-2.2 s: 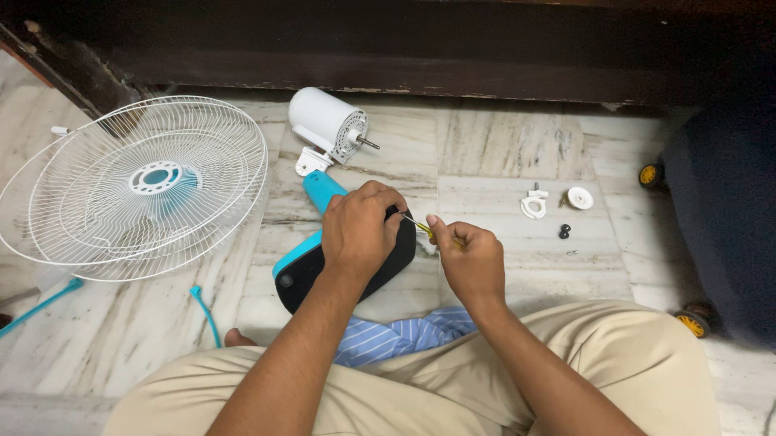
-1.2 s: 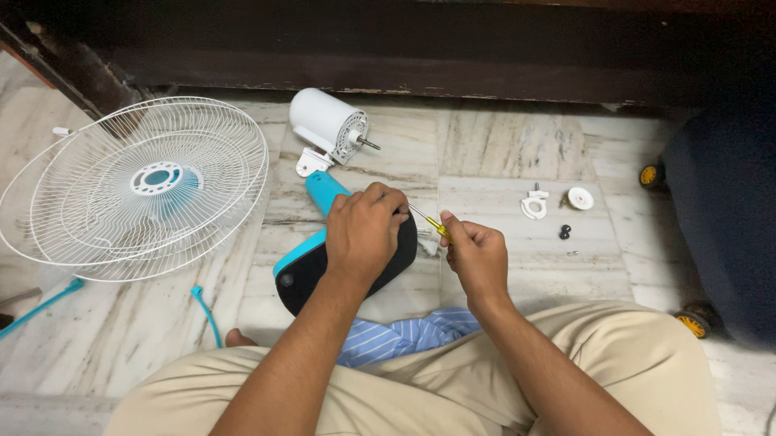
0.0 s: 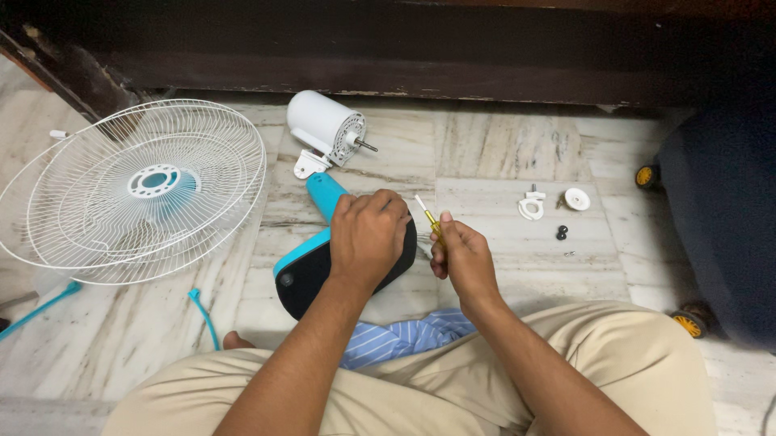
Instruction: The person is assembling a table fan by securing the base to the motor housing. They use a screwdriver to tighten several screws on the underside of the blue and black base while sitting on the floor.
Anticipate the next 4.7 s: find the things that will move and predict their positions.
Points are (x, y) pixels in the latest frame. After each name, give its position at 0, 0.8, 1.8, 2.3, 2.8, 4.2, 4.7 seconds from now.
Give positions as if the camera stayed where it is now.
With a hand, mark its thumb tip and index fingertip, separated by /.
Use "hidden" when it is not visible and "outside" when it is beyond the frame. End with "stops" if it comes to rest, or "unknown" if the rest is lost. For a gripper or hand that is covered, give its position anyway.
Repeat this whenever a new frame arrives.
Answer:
yellow-handled screwdriver: (435, 225) (432, 227) (431, 228) (430, 228) (428, 230) (458, 222) (461, 221)
left hand: (405, 217)/(402, 215) (407, 216)/(404, 213) (406, 216)/(397, 214) (404, 215)/(401, 215) (408, 213)/(397, 216) (432, 225)/(428, 209) (433, 227)/(430, 210)

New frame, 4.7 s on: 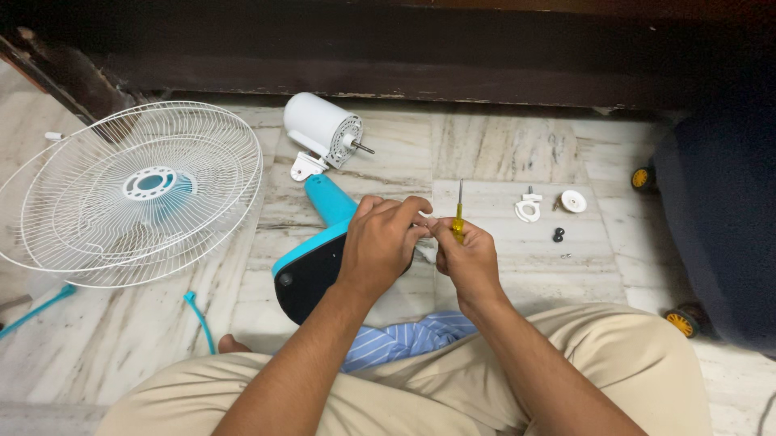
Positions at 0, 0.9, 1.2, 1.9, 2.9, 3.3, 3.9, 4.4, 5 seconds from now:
blue and black fan base: (342, 265) (341, 265) (341, 266) (339, 267) (354, 264) (385, 236) (390, 231) stops
yellow-handled screwdriver: (457, 223) (482, 212) (570, 174) (566, 227) (640, 185) (552, 215) (439, 223) (413, 255) (408, 248)
small metal screw: (429, 224) hidden hidden hidden hidden hidden (554, 248) stops
left hand: (429, 230)/(426, 212) (424, 220)/(423, 212) (420, 217)/(420, 211) (417, 219)/(417, 214) (360, 257)/(346, 215) (391, 219)/(372, 197) (374, 221)/(365, 205) (393, 223)/(376, 196) (382, 240)/(374, 190)
right hand: (437, 220)/(428, 232) (456, 207)/(449, 213) (545, 184)/(547, 187) (562, 244)/(579, 242) (635, 183)/(608, 197) (556, 200)/(536, 205) (446, 229)/(439, 221) (422, 256)/(415, 264) (412, 248)/(404, 252)

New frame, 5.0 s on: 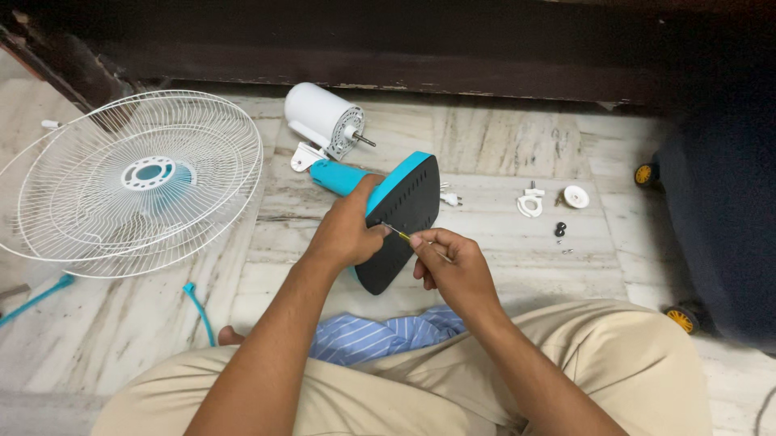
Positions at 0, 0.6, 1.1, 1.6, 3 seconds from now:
yellow-handled screwdriver: (412, 241) (415, 236) (392, 267) (388, 269) (402, 259)
left hand: (386, 233)/(379, 182) (391, 228)/(382, 185) (352, 243)/(354, 211) (357, 241)/(356, 216) (368, 219)/(369, 205)
right hand: (416, 241)/(407, 246) (424, 238)/(416, 246) (398, 270)/(391, 271) (390, 268)/(385, 274) (409, 251)/(399, 267)

